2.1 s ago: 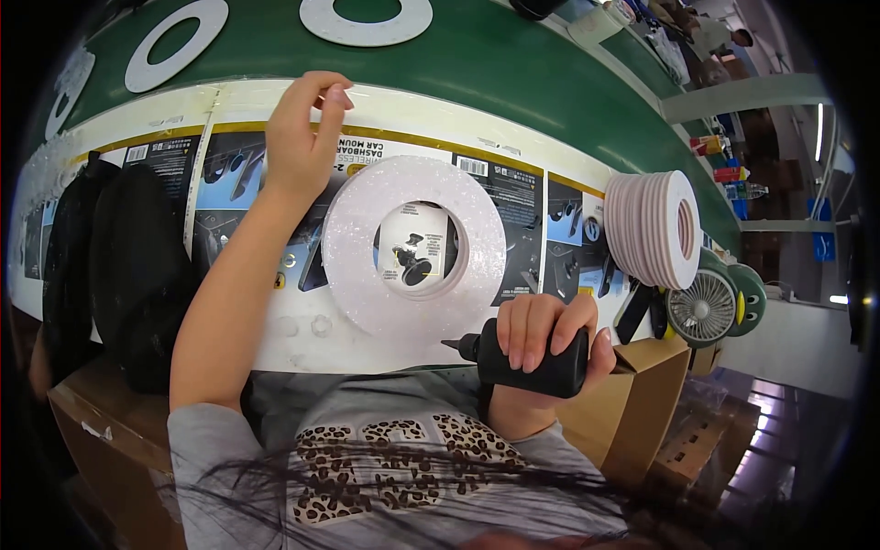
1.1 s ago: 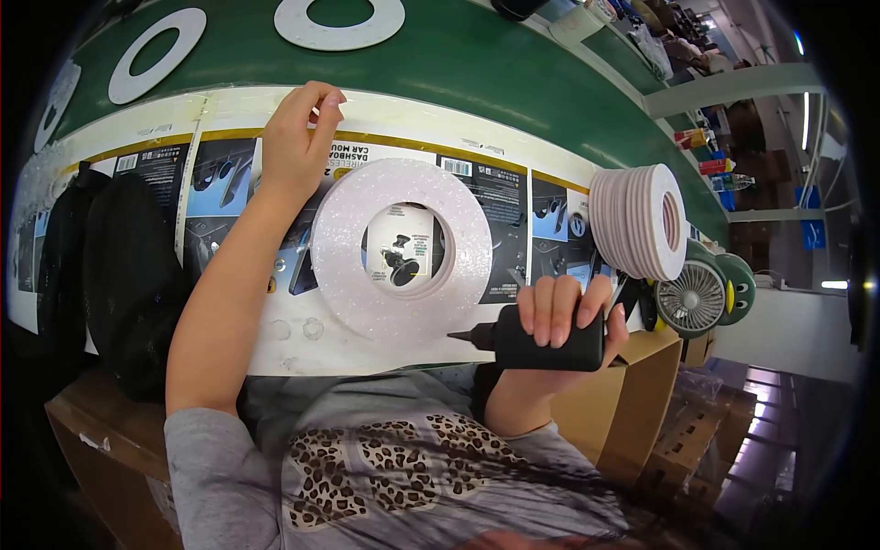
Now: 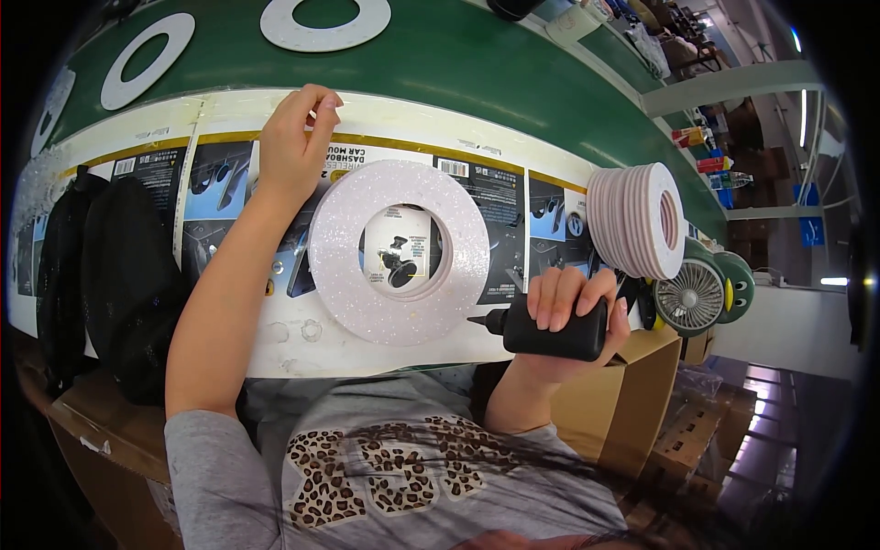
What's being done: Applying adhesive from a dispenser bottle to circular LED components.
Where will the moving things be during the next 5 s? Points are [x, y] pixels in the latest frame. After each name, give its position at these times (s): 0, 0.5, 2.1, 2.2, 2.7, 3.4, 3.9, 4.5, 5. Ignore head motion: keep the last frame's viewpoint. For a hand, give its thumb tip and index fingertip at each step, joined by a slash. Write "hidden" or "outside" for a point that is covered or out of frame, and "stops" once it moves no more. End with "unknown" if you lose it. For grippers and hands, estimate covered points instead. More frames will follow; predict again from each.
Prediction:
black glue bottle: [550, 329] [553, 259] [565, 246] [566, 247] [563, 221] [563, 223] [545, 230] [547, 230] [553, 238]
white LED ring: [399, 250] [399, 250] [399, 250] [399, 250] [399, 250] [399, 250] [399, 250] [411, 254] [441, 286]
short stack of white LED rings: [399, 256] [399, 256] [399, 256] [399, 256] [399, 256] [399, 256] [399, 256] [408, 257] [433, 287]
left hand: [329, 100]/[334, 106] [332, 102]/[335, 106] [331, 100]/[336, 105] [332, 100]/[336, 104] [316, 106]/[322, 113] [309, 104]/[316, 110] [313, 104]/[319, 113] [364, 142]/[371, 132] [383, 159]/[392, 156]
right hand: [628, 300]/[587, 312] [630, 232]/[588, 235] [632, 225]/[597, 226] [633, 223]/[599, 224] [614, 187]/[575, 191] [609, 195]/[567, 198] [594, 199]/[551, 205] [596, 201]/[551, 208] [604, 207]/[562, 213]

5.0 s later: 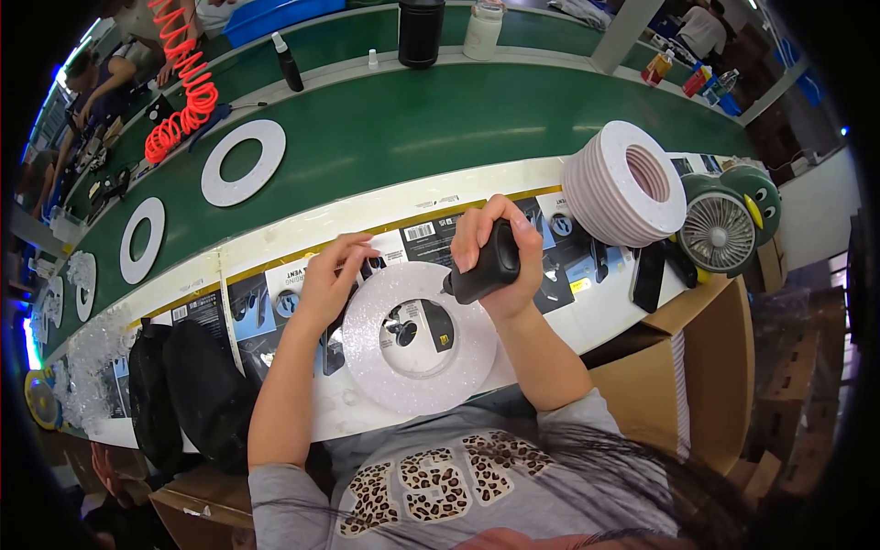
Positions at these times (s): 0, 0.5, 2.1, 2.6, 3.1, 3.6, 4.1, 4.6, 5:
black glue bottle: [485, 265] [481, 266] [501, 237] [482, 239] [506, 240] [500, 243] [505, 237] [531, 236] [484, 257]
white LED ring: [419, 337] [419, 337] [419, 337] [419, 337] [419, 337] [421, 338] [421, 339] [354, 149] [346, 114]
left hand: [359, 250]/[370, 242] [339, 237]/[349, 236] [339, 238]/[350, 236] [339, 237]/[349, 237] [339, 238]/[350, 239] [378, 284]/[365, 256] [387, 317]/[365, 287] [313, 164]/[285, 178] [313, 222]/[304, 237]
right hand: [521, 215]/[489, 239] [510, 220]/[480, 244] [546, 193]/[514, 209] [523, 195]/[491, 213] [550, 197]/[519, 214] [539, 199]/[509, 217] [546, 194]/[514, 209] [579, 193]/[549, 207] [530, 207]/[498, 228]

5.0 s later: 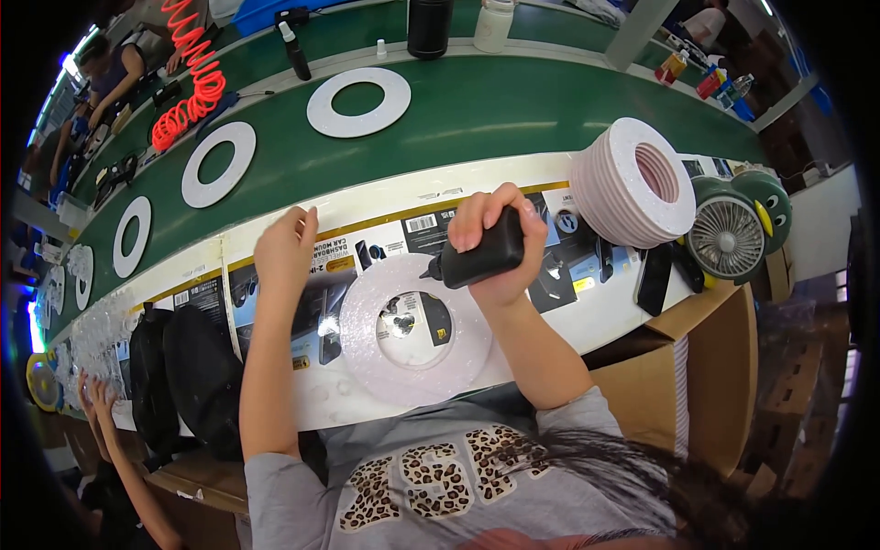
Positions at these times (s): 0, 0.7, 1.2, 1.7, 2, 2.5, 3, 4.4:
black glue bottle: [481, 252] [455, 255] [452, 238] [429, 227] [436, 225] [411, 225] [376, 240] [394, 271]
white LED ring: [359, 102] [359, 102] [359, 102] [339, 106] [341, 116] [262, 148] stops
left hand: [313, 211]/[304, 226] [331, 227]/[322, 239] [338, 208]/[322, 228] [361, 139]/[342, 110] [358, 135]/[343, 117] [296, 188]/[289, 177] [305, 221]/[315, 223] [305, 220]/[315, 222]
right hand: [530, 203]/[496, 223] [489, 205]/[460, 228] [489, 183]/[459, 206] [457, 177]/[431, 200] [464, 176]/[438, 199] [435, 168]/[412, 193] [389, 182]/[374, 212] [410, 216]/[394, 245]

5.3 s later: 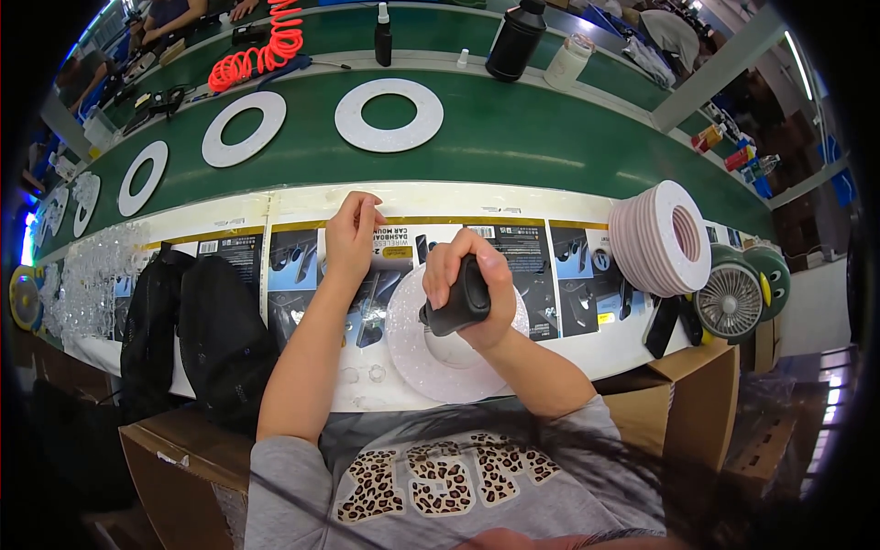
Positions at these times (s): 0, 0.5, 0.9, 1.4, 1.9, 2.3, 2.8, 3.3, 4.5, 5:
black glue bottle: [458, 298] [453, 297] [454, 296] [449, 312] [449, 312] [449, 312] [411, 310] [406, 308] [412, 282] [473, 307]
right hand: [488, 250]/[456, 277] [478, 249]/[448, 276] [482, 248]/[451, 274] [467, 264]/[441, 294] unknown

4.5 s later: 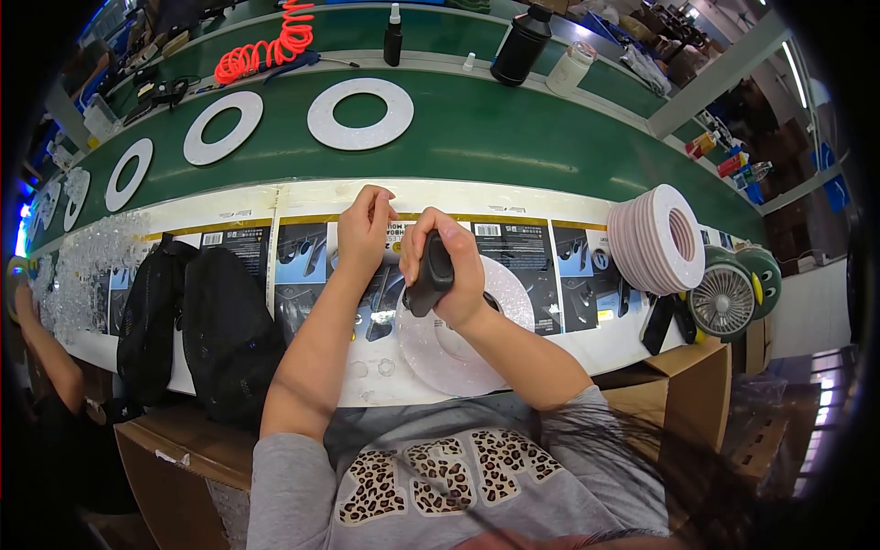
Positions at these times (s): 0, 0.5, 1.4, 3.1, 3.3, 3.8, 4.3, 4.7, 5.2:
black glue bottle: [430, 275] [494, 297] [494, 345] [492, 380] [490, 378] [501, 373] [477, 363] [478, 360] [495, 326]
right hand: [448, 225]/[421, 251] [539, 240]/[502, 268] [533, 302]/[499, 326] [529, 341]/[489, 370] [522, 343]/[484, 370] [537, 329]/[502, 359] [510, 322]/[472, 350] [511, 317]/[474, 345] [531, 265]/[511, 291]

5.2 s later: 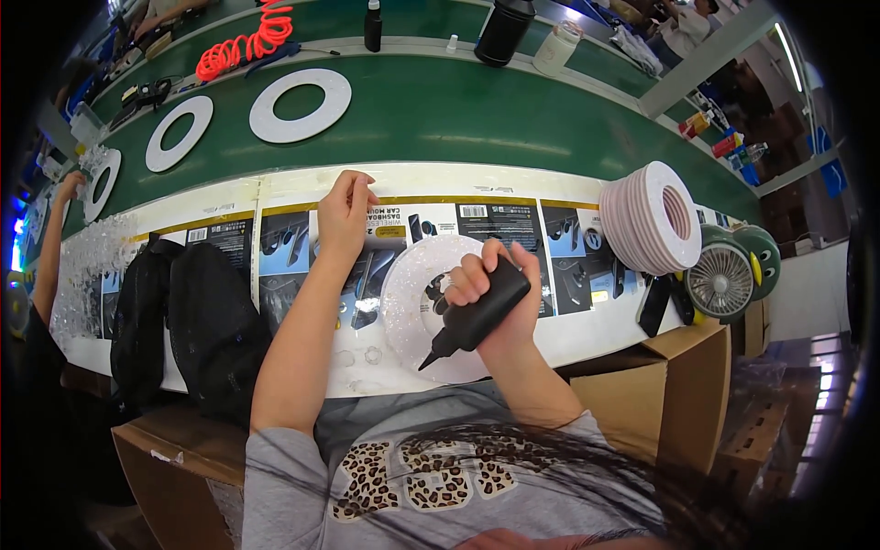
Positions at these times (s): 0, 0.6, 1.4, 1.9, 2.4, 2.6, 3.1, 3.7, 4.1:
black glue bottle: [481, 308] [569, 204] [570, 211] [566, 211] [551, 200] [547, 200] [538, 192] [512, 215] [504, 219]
white LED ring: [452, 308] [452, 308] [411, 180] [442, 105] stops
short stack of white LED rings: [452, 311] [452, 311] [452, 311] [452, 311] [452, 304] [451, 287] [470, 269] stops
left hand: [363, 178]/[371, 184] [472, 356]/[479, 320] [426, 251]/[461, 216] [429, 199]/[447, 166] [440, 288]/[447, 232] [436, 256]/[442, 206] [400, 180]/[398, 174] [401, 183]/[401, 179] [406, 183]/[405, 180]
right hand: [517, 243]/[496, 270] [611, 185]/[581, 184] [609, 200]/[581, 196] [599, 199]/[575, 196] [580, 190]/[568, 183] [572, 192]/[557, 179] [558, 179]/[548, 163] [509, 204]/[511, 182] [497, 209]/[503, 196]

